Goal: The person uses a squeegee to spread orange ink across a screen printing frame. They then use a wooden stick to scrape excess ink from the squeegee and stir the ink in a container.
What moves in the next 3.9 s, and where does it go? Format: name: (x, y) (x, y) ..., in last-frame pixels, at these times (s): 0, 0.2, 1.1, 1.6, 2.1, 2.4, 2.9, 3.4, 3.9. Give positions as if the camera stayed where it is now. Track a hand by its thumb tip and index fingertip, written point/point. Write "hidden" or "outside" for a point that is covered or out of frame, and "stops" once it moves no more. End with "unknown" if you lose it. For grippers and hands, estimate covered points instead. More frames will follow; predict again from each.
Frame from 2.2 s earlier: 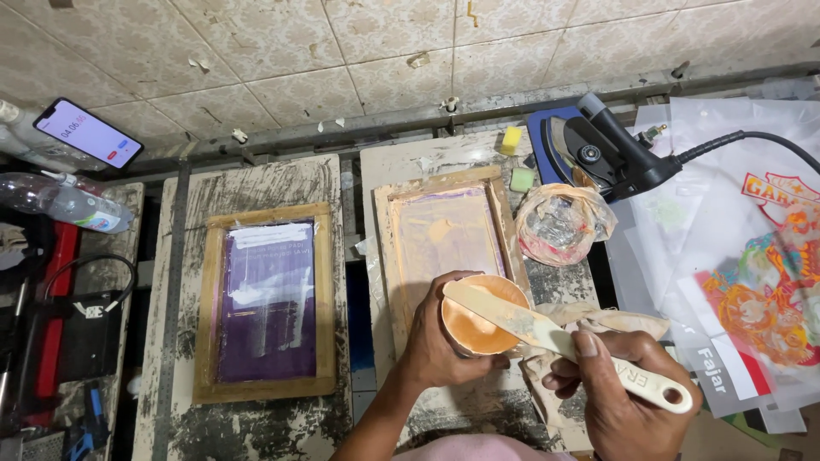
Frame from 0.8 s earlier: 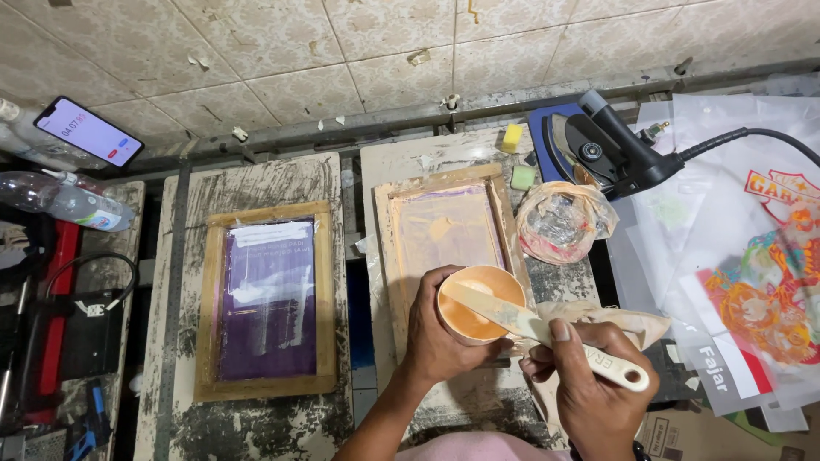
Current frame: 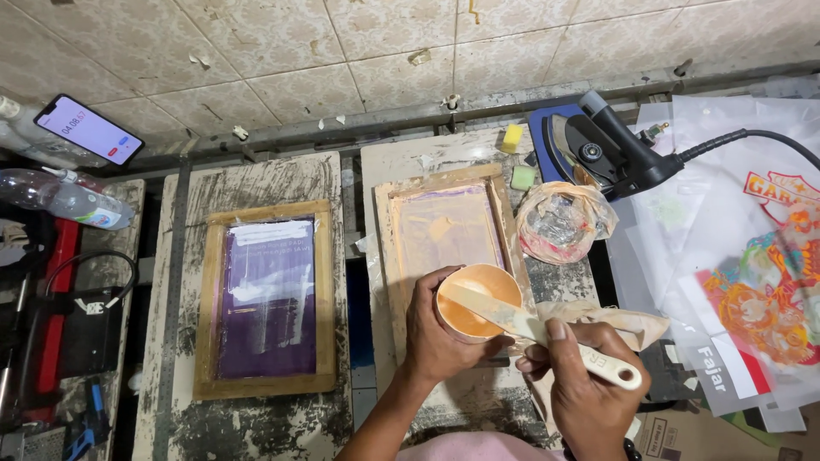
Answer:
cream-handled ink spatula: (542, 333) (559, 340) (544, 334) (539, 326) (518, 328) (539, 330) (521, 327) (557, 327) (534, 325)
left hand: (509, 339)/(451, 272) (502, 337)/(441, 272) (496, 336)/(434, 266) (505, 347)/(435, 268) (502, 337)/(442, 273) (503, 340)/(440, 275) (496, 336)/(437, 267) (498, 336)/(439, 270) (501, 341)/(440, 275)
right hand: (557, 321)/(551, 347) (579, 325)/(573, 350) (559, 321)/(557, 348) (559, 311)/(555, 345) (526, 315)/(521, 343) (557, 315)/(551, 348) (529, 315)/(530, 345) (579, 312)/(572, 342) (549, 312)/(548, 343)

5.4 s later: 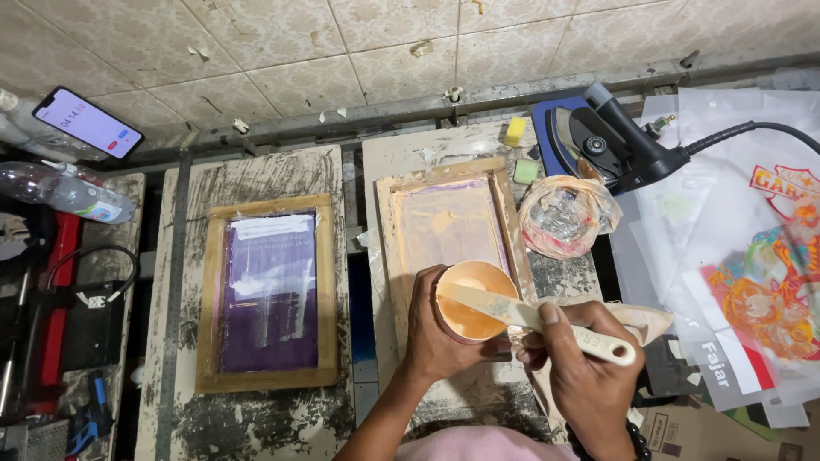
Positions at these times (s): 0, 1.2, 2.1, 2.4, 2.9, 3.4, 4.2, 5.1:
small cup of orange ink: (477, 302) (457, 295) (465, 302) (464, 304) stops
cream-handled ink spatula: (536, 320) (549, 324) (518, 325) (551, 328) (526, 319) (529, 323) (532, 321) (519, 321)
left hand: (505, 343)/(447, 269) (492, 348)/(424, 268) (498, 336)/(437, 273) (496, 340)/(435, 276) (494, 337)/(441, 275) (502, 350)/(434, 274) (487, 337)/(429, 265) (505, 346)/(446, 279)
right hand: (549, 306)/(544, 335) (566, 311)/(565, 338) (539, 327)/(518, 323) (579, 337)/(560, 328) (548, 318)/(532, 324) (547, 322)/(531, 329) (552, 321)/(536, 325) (541, 318)/(525, 325)

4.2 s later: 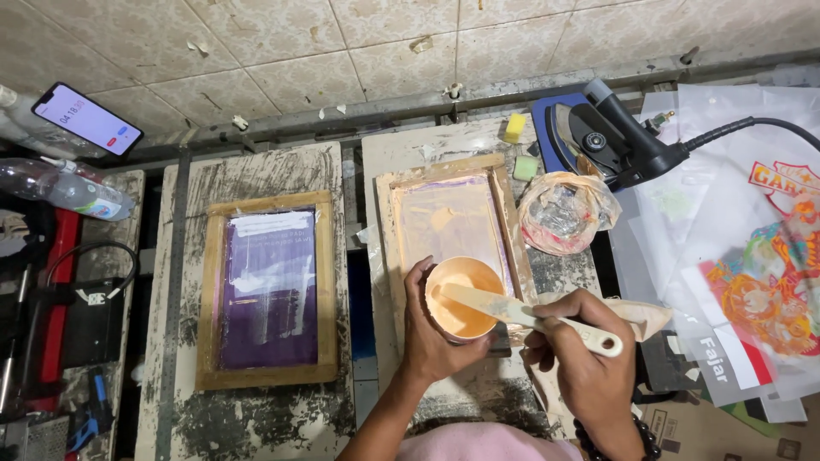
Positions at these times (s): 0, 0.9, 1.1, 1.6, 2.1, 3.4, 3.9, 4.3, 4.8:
cream-handled ink spatula: (529, 316) (516, 316) (519, 314) (530, 317) (536, 312) (512, 312) (563, 311) (557, 314) (535, 311)
left hand: (485, 333)/(427, 263) (503, 342)/(443, 276) (505, 343)/(447, 276) (497, 337)/(430, 275) (502, 349)/(437, 282) (504, 337)/(445, 274) (496, 334)/(429, 273) (493, 325)/(423, 268) (483, 317)/(409, 261)
right hand: (550, 316)/(534, 320) (538, 314)/(523, 320) (539, 313)/(527, 318) (550, 317)/(535, 321) (567, 319)/(549, 317) (532, 310)/(518, 318) (593, 318)/(578, 319) (580, 316)/(565, 316) (559, 310)/(544, 314)

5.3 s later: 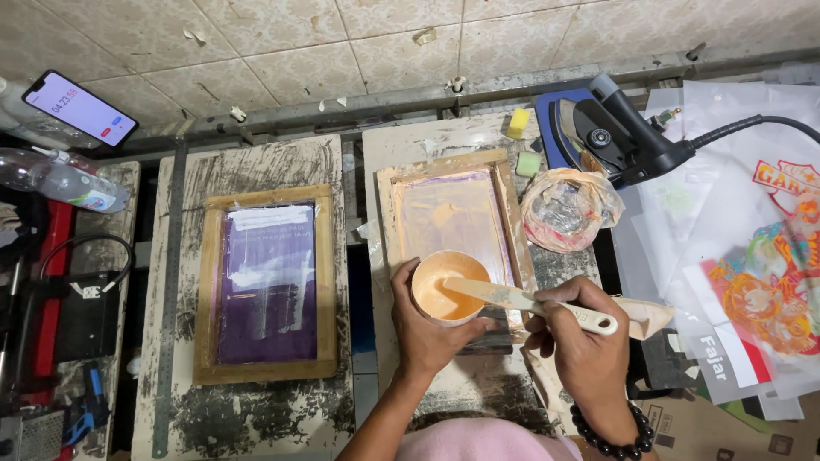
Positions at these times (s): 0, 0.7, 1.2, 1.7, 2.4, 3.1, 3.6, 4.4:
small cup of orange ink: (450, 288) (452, 287) (463, 289) (452, 289) (464, 294) (470, 299) (465, 298) (466, 294)
cream-handled ink spatula: (529, 303) (501, 299) (501, 298) (510, 304) (508, 303) (525, 309) (536, 317) (512, 313)
left hand: (492, 320)/(418, 263) (487, 308)/(424, 262) (488, 317)/(426, 259) (484, 313)/(423, 262) (492, 322)/(434, 270) stops
right hand: (552, 304)/(540, 309) (515, 298)/(512, 307) (513, 299)/(511, 308) (534, 303)/(523, 314) (527, 298)/(520, 307) (546, 304)/(536, 310) (557, 312)/(542, 318) (532, 312)/(521, 316)

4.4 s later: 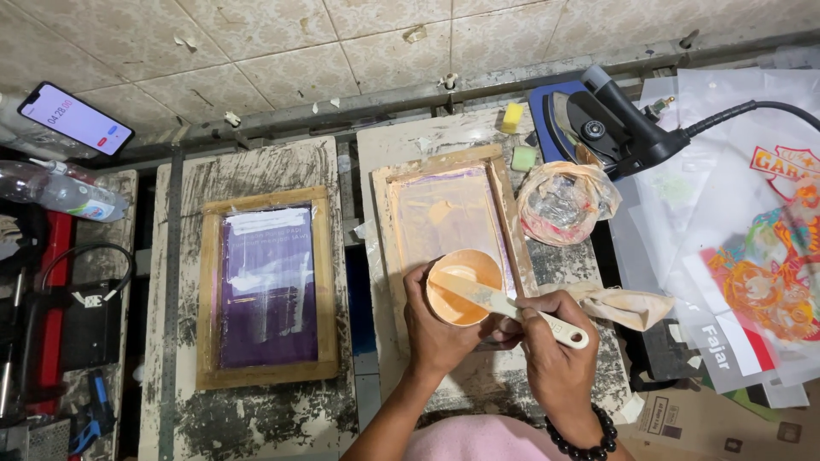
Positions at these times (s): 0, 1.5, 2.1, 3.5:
cream-handled ink spatula: (509, 307) (526, 313) (519, 311) (499, 315)
left hand: (496, 312)/(434, 268) (493, 319)/(433, 265) (500, 324)/(438, 267) (479, 349)/(447, 277)
right hand: (529, 306)/(518, 310) (545, 313)/(532, 316) (538, 313)/(529, 318) (513, 319)/(493, 316)

